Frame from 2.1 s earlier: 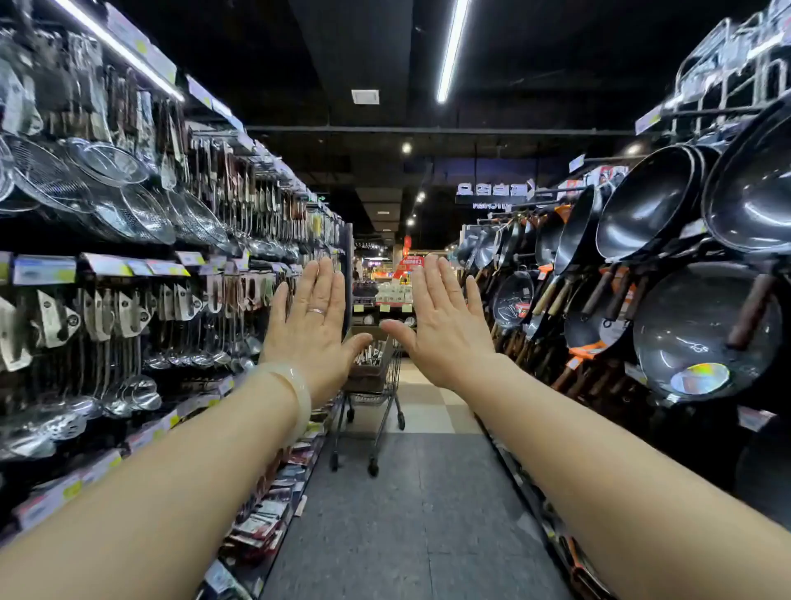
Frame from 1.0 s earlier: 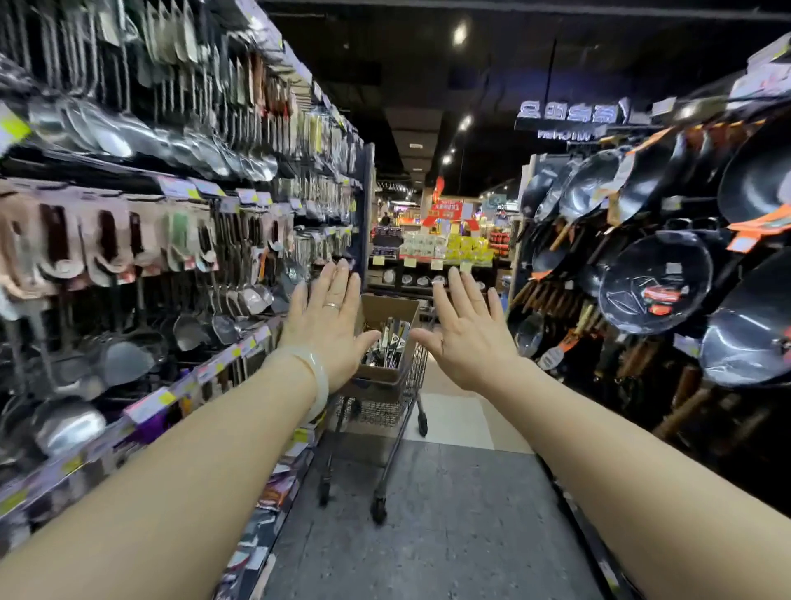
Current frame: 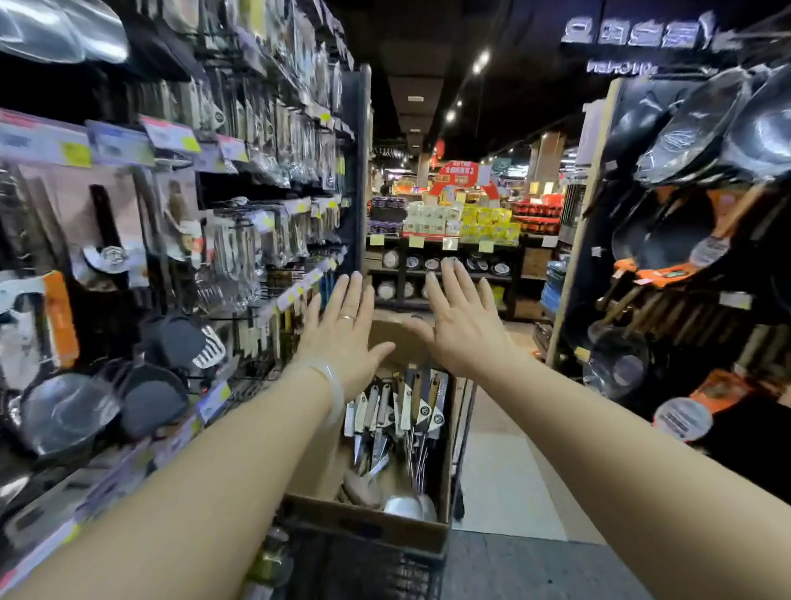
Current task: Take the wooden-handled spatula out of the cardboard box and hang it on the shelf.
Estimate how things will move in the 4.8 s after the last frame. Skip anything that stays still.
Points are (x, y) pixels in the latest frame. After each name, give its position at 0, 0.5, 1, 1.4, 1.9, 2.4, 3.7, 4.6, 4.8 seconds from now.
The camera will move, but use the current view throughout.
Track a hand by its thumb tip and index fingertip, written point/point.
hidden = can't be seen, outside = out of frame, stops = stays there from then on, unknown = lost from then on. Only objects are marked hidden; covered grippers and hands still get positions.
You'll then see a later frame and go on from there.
wooden-handled steel spatula: hidden (401, 409) (411, 440) (415, 442) (382, 420) (370, 429) (353, 362) (26, 345) outside
wooden-handled steel spatula: hidden hidden (420, 425) (420, 425) (420, 425) (421, 440) (393, 357) (155, 306) outside
left hand: (392, 333)/(367, 275) (388, 376)/(376, 350) (393, 450)/(390, 431) (399, 462)/(398, 459) (374, 438)/(381, 426) (370, 440)/(374, 430) (353, 371)/(353, 364) (53, 401)/(91, 351) outside
right hand: (405, 314)/(429, 268) (402, 369)/(417, 346) (401, 443)/(414, 446) (411, 445)/(413, 447) (379, 422)/(376, 423) (417, 451)/(424, 455) (394, 370)/(385, 357) (153, 348)/(138, 334) outside

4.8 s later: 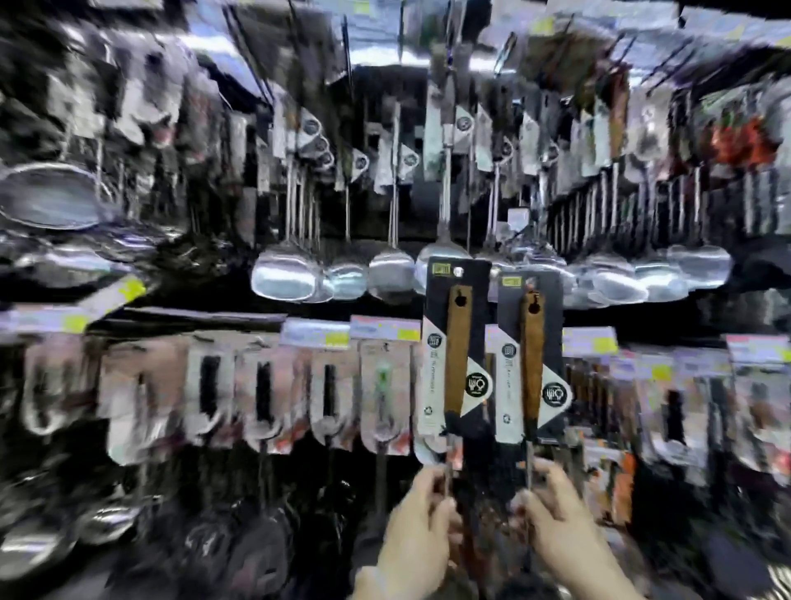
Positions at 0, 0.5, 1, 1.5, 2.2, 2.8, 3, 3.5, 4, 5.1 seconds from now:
wooden-handled steel spatula: (449, 455) (236, 344) (247, 229) (260, 197) (256, 191) (258, 190) (256, 189) (256, 190) (255, 199) hidden
wooden-handled steel spatula: (530, 458) (321, 352) (341, 229) (353, 196) (345, 186) (338, 184) (343, 183) (347, 200) (349, 209) hidden
left hand: (447, 497)/(461, 471) (233, 373)/(245, 357) (246, 249)/(253, 239) (261, 210)/(269, 201) (256, 203)/(265, 194) stops
right hand: (520, 495)/(508, 474) (321, 382)/(313, 369) (345, 239)/(325, 226) (353, 187)/(337, 176) (347, 181)/(330, 168) (338, 181)/(323, 166) (343, 175)/(328, 162) (350, 195)/(338, 180) (347, 209)/(345, 193) unknown

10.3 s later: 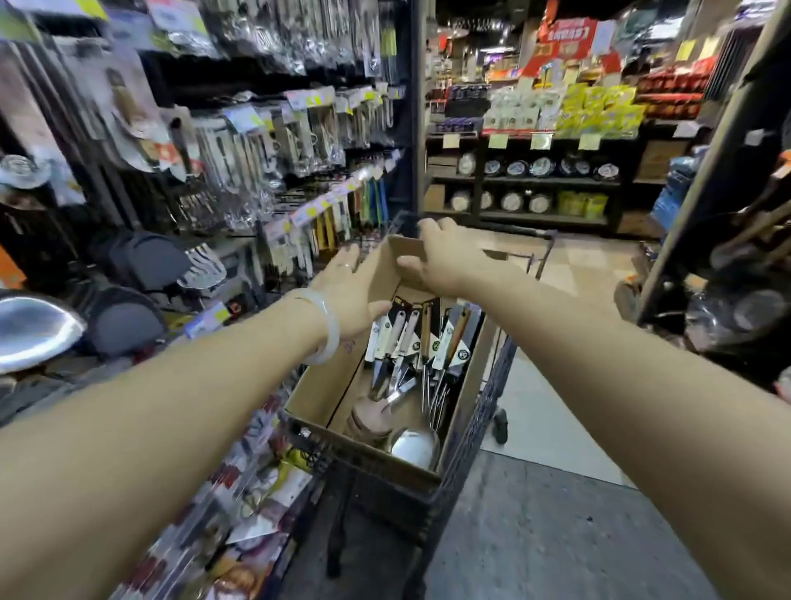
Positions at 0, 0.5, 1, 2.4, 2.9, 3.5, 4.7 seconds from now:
wooden-handled steel spatula: (441, 377) (441, 377) (440, 381) (378, 347) (370, 323) (198, 191) hidden
wooden-handled steel spatula: (425, 377) (425, 377) (425, 377) (427, 382) (424, 335) (284, 178) hidden
left hand: (389, 299)/(374, 242) (407, 386)/(398, 356) (399, 391)/(395, 376) (374, 371)/(381, 367) (369, 346)/(374, 331) (212, 226)/(209, 212) unknown
right hand: (396, 255)/(420, 230) (416, 356)/(429, 351) (423, 383)/(439, 391) (422, 392)/(429, 397) (421, 349)/(421, 347) (278, 202)/(275, 187) unknown

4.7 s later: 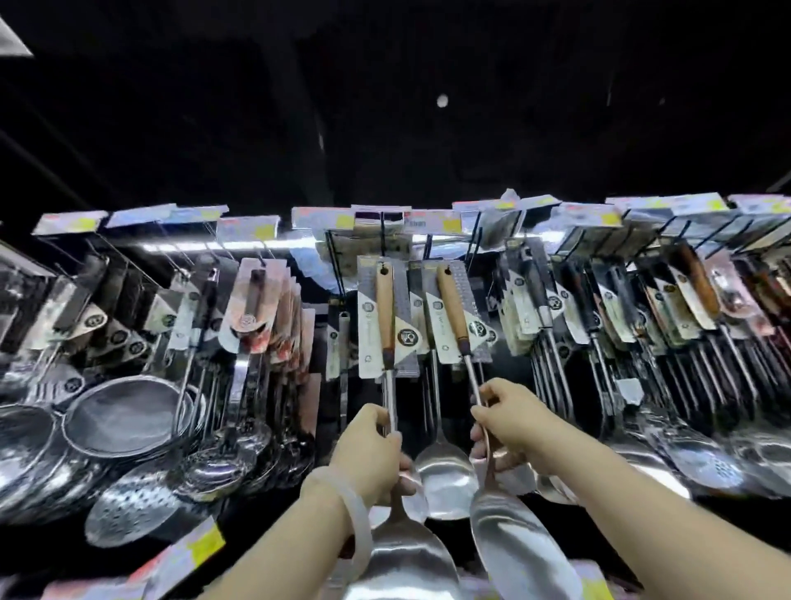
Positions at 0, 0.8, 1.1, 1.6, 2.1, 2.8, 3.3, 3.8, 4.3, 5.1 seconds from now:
wooden-handled steel spatula: (392, 421) (403, 387) (404, 385) (400, 385) (456, 392) (459, 374) (455, 376) (451, 376) (449, 389) (444, 390)
wooden-handled steel spatula: (478, 408) (458, 376) (454, 379) (445, 379) hidden hidden hidden hidden hidden hidden
left hand: (389, 429)/(399, 424) (398, 389)/(405, 381) (401, 384)/(408, 375) (397, 387)/(404, 378) (449, 381)/(456, 373) (452, 368)/(458, 359) (448, 372)/(455, 365) (444, 370)/(450, 356) (437, 383)/(449, 377) (440, 394)/(447, 389)
right hand: (479, 405)/(470, 403) (456, 367)/(448, 367) (454, 377)/(445, 372) (441, 386)/(446, 377) (443, 482)/(455, 409) (453, 464)/(460, 385) (449, 462)/(454, 392) (443, 459)/(449, 390) (444, 471)/(444, 406) (440, 472)/(444, 415)

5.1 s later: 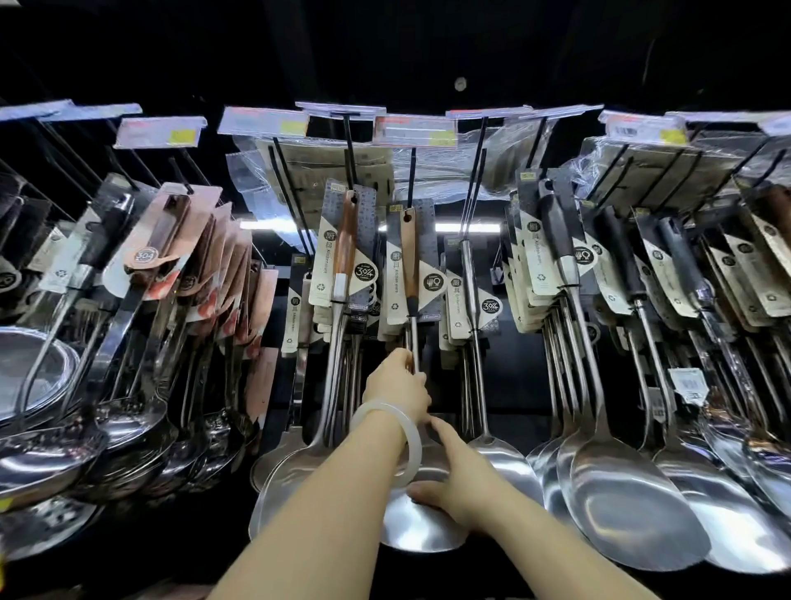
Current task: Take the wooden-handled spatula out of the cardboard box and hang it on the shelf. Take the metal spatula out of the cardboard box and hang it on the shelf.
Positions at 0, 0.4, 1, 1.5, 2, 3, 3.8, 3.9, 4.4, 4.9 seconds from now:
wooden-handled steel spatula: (415, 365) (404, 357) (429, 372) hidden hidden hidden hidden hidden hidden hidden
left hand: (413, 375)/(423, 368) (429, 391)/(407, 343) unknown

